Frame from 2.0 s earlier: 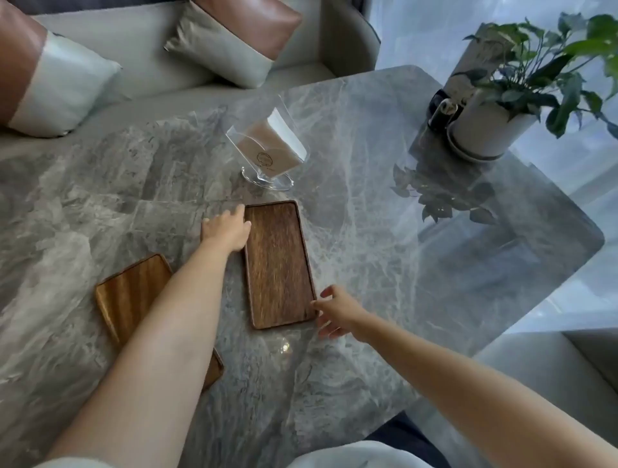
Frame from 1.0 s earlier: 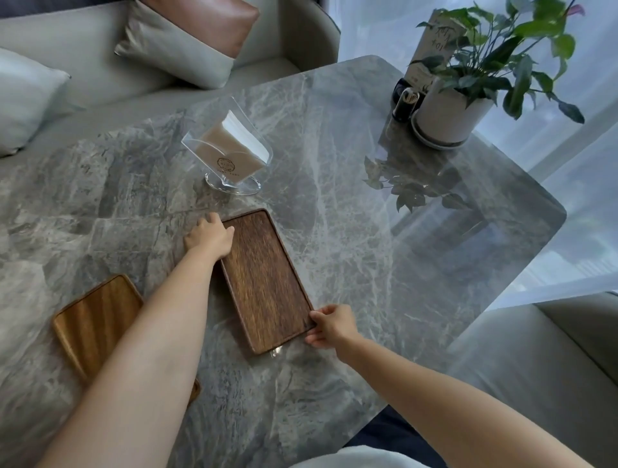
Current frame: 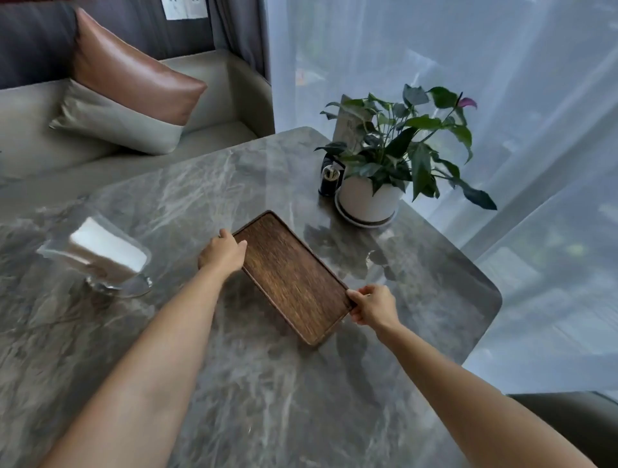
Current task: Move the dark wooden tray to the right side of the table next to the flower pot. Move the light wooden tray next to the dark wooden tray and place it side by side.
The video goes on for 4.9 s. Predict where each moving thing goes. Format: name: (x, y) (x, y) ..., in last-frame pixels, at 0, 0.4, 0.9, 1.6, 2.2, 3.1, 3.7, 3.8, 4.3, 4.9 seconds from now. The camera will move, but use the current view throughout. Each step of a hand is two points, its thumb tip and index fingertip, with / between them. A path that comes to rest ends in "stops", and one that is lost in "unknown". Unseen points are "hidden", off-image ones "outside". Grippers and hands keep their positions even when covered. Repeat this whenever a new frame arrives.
dark wooden tray: (292, 277) (321, 242) (324, 235) (327, 231) stops
left hand: (241, 240)/(220, 238) (280, 207)/(262, 206) (284, 207)/(266, 201) (286, 205)/(270, 191) (191, 237)/(175, 201) outside outside outside outside outside
right hand: (347, 291)/(351, 302) (370, 258)/(372, 262) (374, 255)/(370, 255) (376, 237)/(377, 242) (263, 213)/(284, 172) outside outside outside outside outside

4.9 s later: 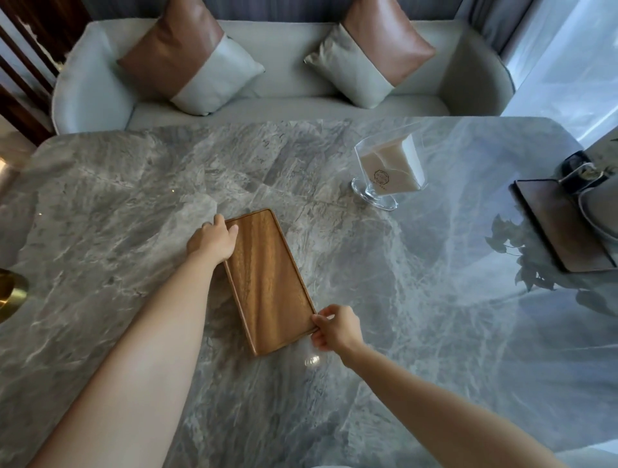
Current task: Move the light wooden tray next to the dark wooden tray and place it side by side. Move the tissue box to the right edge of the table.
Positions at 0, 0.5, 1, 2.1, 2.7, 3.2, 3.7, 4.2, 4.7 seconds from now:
light wooden tray: (267, 282) (373, 210) (499, 195) (507, 230) (521, 226) (516, 224) stops
clear tissue holder with tissues: (388, 170) (388, 170) (388, 170) (388, 170) (388, 170) (388, 170) (388, 170) (388, 170) (412, 183)
left hand: (232, 222)/(216, 220) (328, 140)/(305, 141) (465, 127)/(438, 127) (484, 181)/(460, 179) (496, 177)/(478, 166) (454, 126)/(449, 92) (373, 150)/(356, 121) (372, 153)/(356, 139) (397, 166)/(373, 152)
right hand: (315, 316)/(316, 320) (426, 247)/(430, 254) (549, 235)/(555, 242) (559, 263)/(566, 263) (577, 246)/(576, 252) (531, 147)/(560, 116) (413, 163)/(442, 121) (403, 182)/(425, 146) (435, 194)/(450, 159)

